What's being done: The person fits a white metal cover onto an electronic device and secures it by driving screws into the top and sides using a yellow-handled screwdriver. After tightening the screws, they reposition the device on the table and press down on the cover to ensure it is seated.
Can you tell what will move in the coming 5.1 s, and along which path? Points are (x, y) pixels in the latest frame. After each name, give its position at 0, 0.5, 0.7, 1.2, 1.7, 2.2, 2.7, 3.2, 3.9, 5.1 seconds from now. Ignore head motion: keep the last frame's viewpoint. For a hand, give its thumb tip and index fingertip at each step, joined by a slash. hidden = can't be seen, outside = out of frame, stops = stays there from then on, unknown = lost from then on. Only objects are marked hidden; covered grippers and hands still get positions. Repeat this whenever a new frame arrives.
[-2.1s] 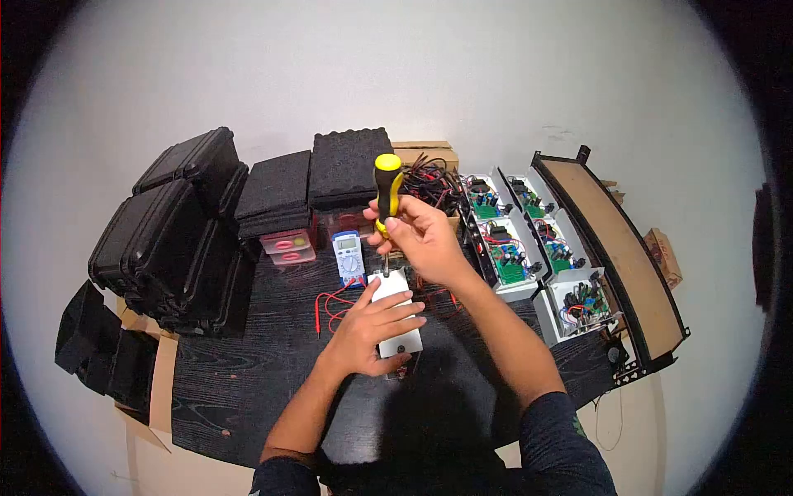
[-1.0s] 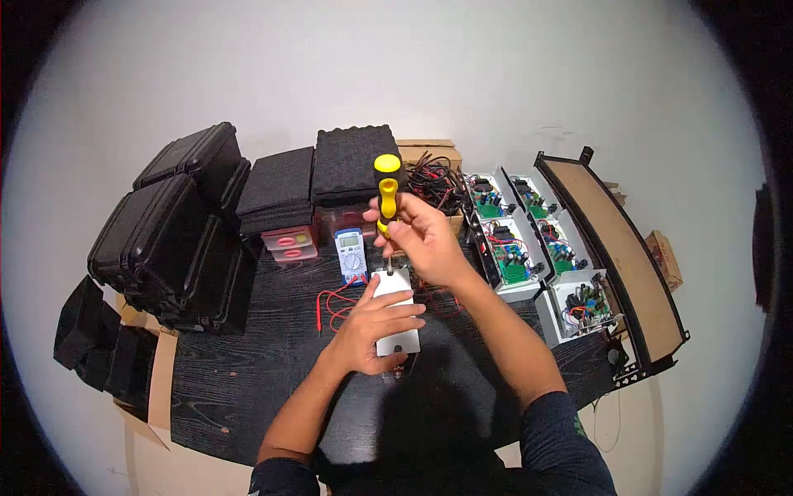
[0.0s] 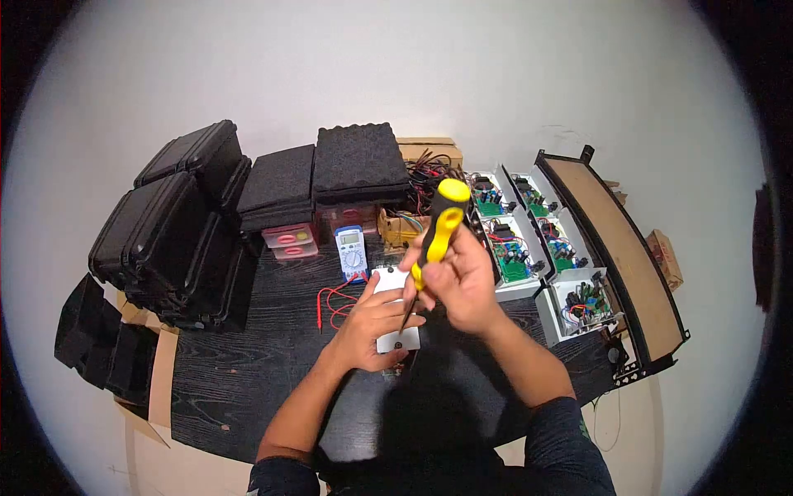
yellow and black screwdriver: (434, 246) (518, 282) (527, 282) (503, 281) (477, 272) (462, 276) (473, 286) (469, 281) (459, 283) (481, 300)
white metal-cased electronic device: (395, 316) (394, 315) (396, 315) (397, 329) (396, 332) (395, 334) (399, 340) (396, 338) (395, 340) (390, 315)
left hand: (402, 355)/(418, 324) (401, 354)/(409, 323) (401, 355)/(407, 326) (399, 355)/(403, 331) (397, 359)/(401, 330) (396, 359)/(400, 333) (409, 352)/(407, 327) (399, 357)/(403, 330) (399, 357)/(399, 330) (395, 372)/(377, 303)
right hand: (427, 265)/(418, 234) (424, 301)/(412, 264) (424, 314)/(405, 273) (412, 321)/(393, 280) (402, 323)/(387, 274) (396, 318)/(378, 284) (394, 324)/(381, 281) (391, 330)/(388, 283) (389, 329)/(384, 285) (471, 309)/(479, 296)

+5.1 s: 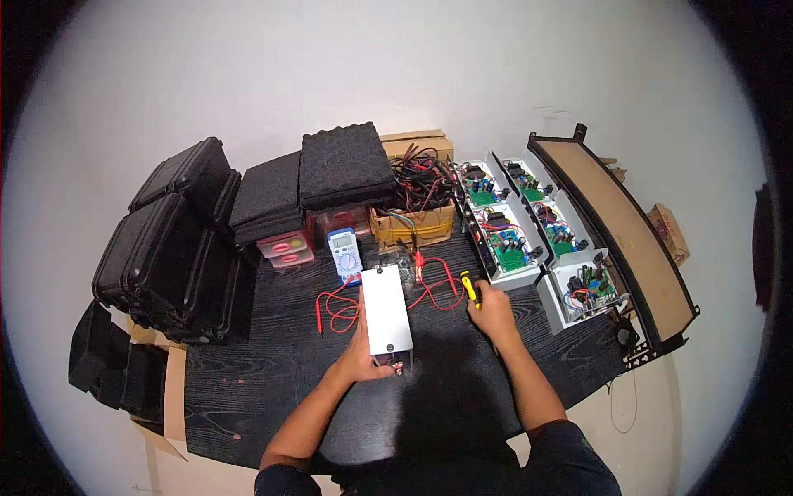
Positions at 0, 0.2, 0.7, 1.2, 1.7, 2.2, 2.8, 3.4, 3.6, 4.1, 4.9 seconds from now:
yellow and black screwdriver: (472, 295) (470, 292) (455, 306) stops
white metal-cased electronic device: (387, 315) (387, 315) (416, 331) (397, 351) (388, 347) (374, 343) (370, 324) (377, 320) (382, 317) (380, 318) (388, 317)
left hand: (395, 372)/(373, 304) (395, 374)/(373, 303) (407, 377)/(418, 303) (393, 385)/(415, 318) (399, 369)/(390, 317) (336, 367)/(363, 317) (349, 373)/(389, 325) (372, 362)/(398, 315) (391, 371)/(407, 318) (390, 373)/(404, 321) (396, 369)/(411, 326)
right hand: (470, 302)/(477, 288) (462, 298)/(467, 281) (460, 297)/(449, 282) (436, 314)/(433, 309) (401, 384)/(392, 315) (401, 375)/(370, 310) (389, 373)/(388, 284) (388, 265)/(387, 255) (383, 272)/(386, 269) (385, 266)/(388, 263) (396, 242)/(393, 237)

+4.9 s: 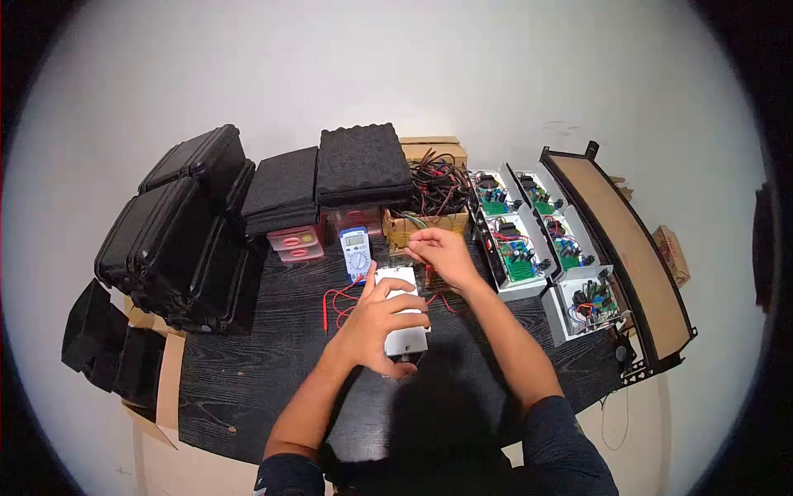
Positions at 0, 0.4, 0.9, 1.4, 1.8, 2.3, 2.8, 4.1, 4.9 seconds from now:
small black screw: (408, 246) hidden hidden hidden hidden hidden (405, 347) stops
left hand: (405, 370)/(424, 328) (404, 370)/(419, 332) (406, 362)/(420, 332) (402, 360)/(421, 328) (403, 359)/(422, 329) (402, 360)/(423, 325) (402, 360)/(423, 325) (377, 257)/(403, 269) (361, 245)/(398, 266)
right hand: (412, 244)/(409, 239) (424, 344)/(415, 333) (413, 361)/(404, 346) (415, 354)/(410, 349) (415, 355)/(406, 346) (409, 356)/(404, 340) (404, 356)/(403, 341) (393, 266)/(393, 266) (388, 260)/(380, 251)

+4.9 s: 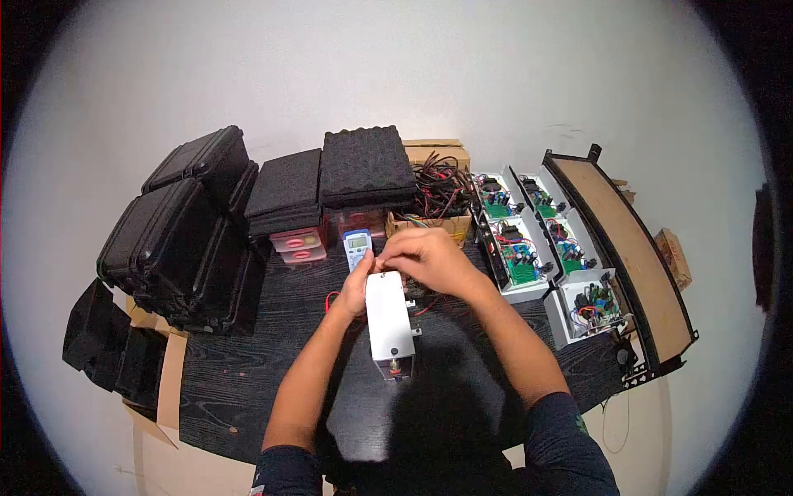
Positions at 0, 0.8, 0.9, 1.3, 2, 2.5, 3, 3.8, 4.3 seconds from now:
yellow and black screwdriver: hidden hidden hidden hidden (476, 296) (470, 201) (452, 202) (438, 197) (428, 194)
white metal-cased electronic device: (390, 322) (399, 322) (399, 322) (402, 322) (405, 322) stops
small black screw: (382, 272) hidden hidden hidden (402, 273) stops
left hand: (364, 247)/(401, 269) (374, 247)/(404, 265) (374, 247)/(404, 263) (378, 249)/(408, 263) (397, 268)/(416, 277) (401, 268)/(419, 273) (403, 267)/(420, 275) (398, 254)/(420, 273) (391, 241)/(425, 261)
right hand: (391, 262)/(383, 253) (396, 280)/(392, 272) (396, 281)/(391, 274) (396, 276)/(398, 267) (478, 305)/(483, 298) (469, 202)/(468, 178) (451, 202)/(450, 173) (426, 200)/(420, 183) (425, 202)/(414, 192)

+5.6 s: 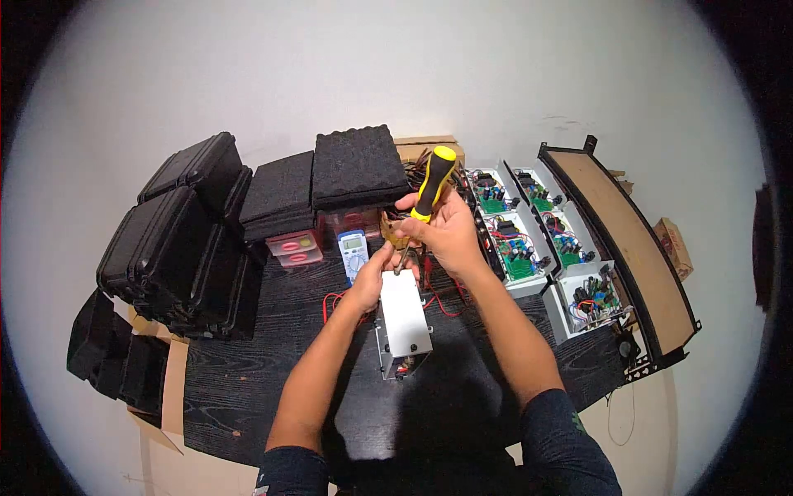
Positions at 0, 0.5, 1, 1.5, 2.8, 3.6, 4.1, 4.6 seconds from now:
yellow and black screwdriver: (426, 198) (417, 199) (431, 204) (418, 199) (458, 284) (471, 312) stops
white metal-cased electronic device: (404, 321) (405, 321) (405, 321) (403, 321) (404, 326) (375, 331) (374, 331) (383, 324)
left hand: (383, 239)/(416, 269) (386, 241)/(416, 270) (388, 243)/(413, 270) (387, 241)/(415, 270) (426, 292)/(417, 265) (382, 313)/(365, 271) (383, 319)/(393, 295) (397, 369)/(411, 324)
right hand: (409, 213)/(409, 189) (408, 216)/(414, 190) (412, 213)/(413, 195) (408, 215)/(407, 197) (460, 291)/(464, 278) (420, 355)/(419, 334) (457, 310)/(463, 299) (477, 304)/(479, 289)

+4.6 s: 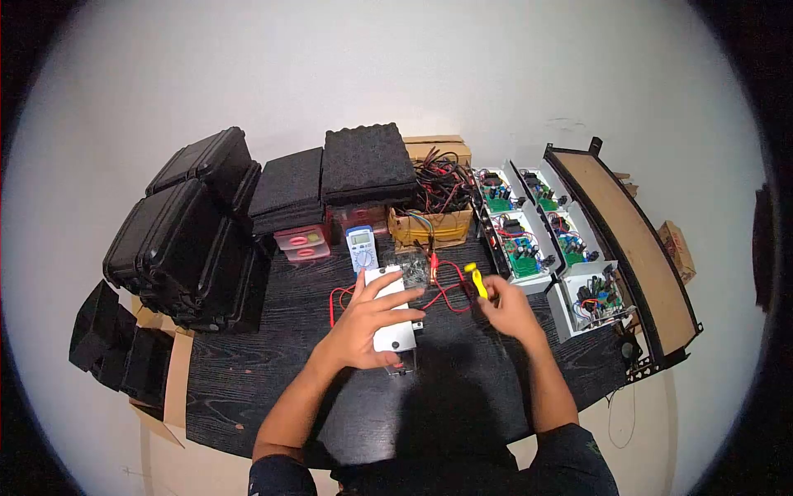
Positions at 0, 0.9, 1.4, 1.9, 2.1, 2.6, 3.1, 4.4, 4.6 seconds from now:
yellow and black screwdriver: (483, 294) (519, 258) (520, 253) (514, 260) (511, 261) (497, 261) (515, 266) (499, 269) (500, 277)
white metal-cased electronic device: (392, 316) (414, 314) stops
small black screw: (395, 345) (435, 337) (436, 335) (435, 335) stops
left hand: (405, 362)/(419, 317) (421, 355)/(444, 313) stops
right hand: (482, 300)/(484, 285) (477, 284)/(479, 240) (478, 280)/(482, 239) (467, 289)/(470, 251) (461, 294)/(461, 255) (459, 291)/(450, 249) (458, 304)/(450, 262) (441, 312)/(456, 262) (446, 314)/(452, 271)

